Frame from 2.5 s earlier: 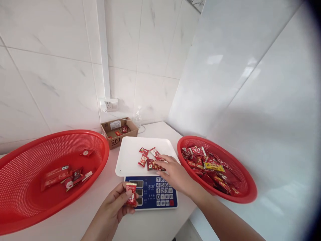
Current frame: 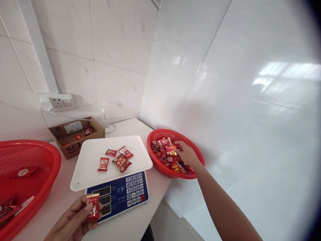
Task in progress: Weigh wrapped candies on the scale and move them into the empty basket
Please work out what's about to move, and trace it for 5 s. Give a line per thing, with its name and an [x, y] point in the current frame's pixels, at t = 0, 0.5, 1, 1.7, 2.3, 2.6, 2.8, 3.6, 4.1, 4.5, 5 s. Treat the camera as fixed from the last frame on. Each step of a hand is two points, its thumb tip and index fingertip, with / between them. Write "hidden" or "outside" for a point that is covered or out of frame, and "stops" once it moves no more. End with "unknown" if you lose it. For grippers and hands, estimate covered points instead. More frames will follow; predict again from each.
small red candy with gold edge: hidden hidden [94, 207] [89, 210] [78, 217] [79, 216] [78, 217] [86, 229] outside outside outside
red and white candy packet: [125, 153] [125, 153] [125, 153] [125, 153] [125, 153] [125, 153] [125, 153] [121, 168] outside outside outside
red and yellow candy packet: hidden hidden [177, 167] [171, 142] [135, 163] [132, 162] [132, 160] [132, 160] [132, 160] [129, 157] [119, 156]
right hand: [176, 149]/[174, 144] [178, 147]/[176, 142] [177, 166]/[178, 166] [173, 146]/[177, 153] [139, 160]/[135, 154] [133, 161]/[128, 156] [128, 154]/[125, 151] [120, 168]/[118, 157] [135, 182]/[133, 175] [136, 163]/[133, 159] [118, 173]/[114, 165]

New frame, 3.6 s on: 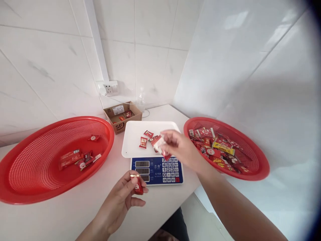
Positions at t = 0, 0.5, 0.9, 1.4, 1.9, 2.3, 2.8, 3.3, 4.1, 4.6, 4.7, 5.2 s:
small red candy with gold edge: [137, 185] [142, 212] [135, 212] [133, 209] [133, 208] [134, 208] [134, 207] [133, 207] [142, 206] [148, 206] [149, 204] [139, 197]
small red candy with yellow lettering: [143, 142] [143, 142] [143, 142] [143, 142] [143, 142] [146, 143] [150, 145] [147, 143] stops
red and white candy packet: [161, 147] [152, 206] [145, 206] [143, 203] [144, 202] [144, 203] [145, 202] [145, 203] [147, 198] [144, 195] [143, 192] [163, 125]
red and yellow candy packet: [171, 142] [171, 142] [168, 139] [164, 134] stops
left hand: [138, 177]/[141, 179] [147, 192]/[149, 197] [140, 192]/[142, 195] [139, 190]/[141, 191] [138, 188]/[141, 191] [139, 189]/[141, 192] [138, 189]/[141, 190] [139, 190]/[142, 192] [148, 190]/[148, 195] [151, 196]/[150, 203] [149, 193]/[149, 197] [140, 191]/[143, 193]
right hand: [161, 146]/[158, 137] [174, 162]/[171, 156] [173, 146]/[169, 142] [157, 151]/[152, 144] [161, 149]/[158, 146] [140, 151]/[138, 145] [148, 137]/[143, 134] [170, 159]/[164, 152] [151, 202]/[152, 210] [148, 202]/[148, 209] [150, 195]/[150, 203] [163, 128]/[160, 127]

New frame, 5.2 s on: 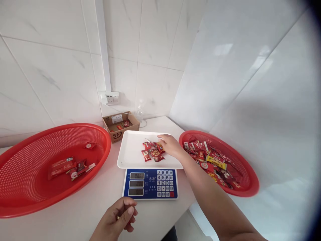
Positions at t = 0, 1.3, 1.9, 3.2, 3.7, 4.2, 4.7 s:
small red candy with gold edge: [133, 211] [134, 215] [143, 206] hidden [157, 147] stops
red and white candy packet: [160, 137] [149, 142] stops
red and yellow candy packet: [160, 147] [175, 148] hidden hidden hidden hidden hidden
left hand: [135, 205]/[137, 207] [133, 211]/[135, 201] [149, 210]/[143, 189] [133, 202]/[129, 187] [130, 204]/[131, 195] [139, 214]/[140, 215] [143, 216]/[142, 216]
right hand: [160, 140]/[157, 138] [183, 150]/[174, 142] [144, 206]/[142, 207] [143, 155]/[141, 149] [164, 149]/[160, 140] [196, 163]/[192, 157] [197, 164]/[191, 161]

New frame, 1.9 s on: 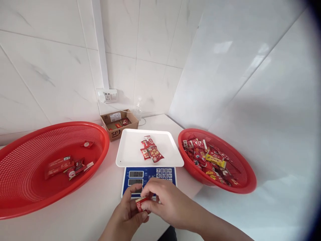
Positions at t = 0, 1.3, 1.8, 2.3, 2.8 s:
small red candy with gold edge: [142, 204] hidden [156, 145] stops
left hand: [148, 209]/[142, 187] [132, 201]/[128, 185] [129, 203]/[130, 194] [138, 212]/[140, 213] [142, 214]/[141, 214]
right hand: [143, 205]/[141, 205] [142, 153]/[140, 147] [163, 147]/[160, 138] [195, 160]/[191, 155] [196, 161]/[190, 158]

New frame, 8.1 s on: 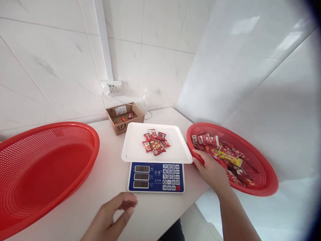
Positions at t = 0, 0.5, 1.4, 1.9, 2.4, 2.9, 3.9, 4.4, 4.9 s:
small red candy with yellow lettering: [147, 146] [147, 146] [147, 145] [102, 151] [109, 142] stops
small red candy: [147, 137] [147, 137] [147, 137] [147, 137] [149, 136] [125, 131] hidden hidden [92, 156]
red and white candy packet: [153, 134] [153, 134] [153, 134] [153, 134] [153, 134] [153, 134] [141, 130] hidden hidden
large red perforated basket: [41, 175] [44, 173] [67, 165] stops
left hand: [131, 206]/[133, 202] [94, 178]/[94, 164] [149, 149]/[152, 143] [113, 135]/[119, 136] [147, 141]/[148, 139] [123, 134]/[127, 136] [141, 135]/[140, 132] [151, 141]/[147, 136] [161, 149]/[156, 145]

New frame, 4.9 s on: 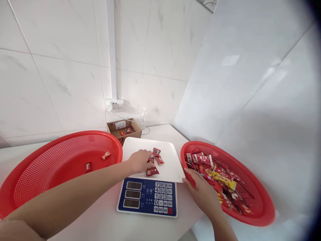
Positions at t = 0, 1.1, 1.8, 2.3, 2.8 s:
dark red peanut candy packet: [151, 168] [136, 166] [120, 159] [58, 201] [58, 201]
left hand: [155, 165]/[150, 161] [138, 153]/[136, 164] [99, 159]/[102, 152] [99, 189]/[106, 178] [101, 192]/[107, 178]
right hand: [187, 177]/[185, 169] [144, 158]/[144, 171] [128, 155]/[132, 164] [146, 156]/[146, 150] [155, 162]/[154, 156]

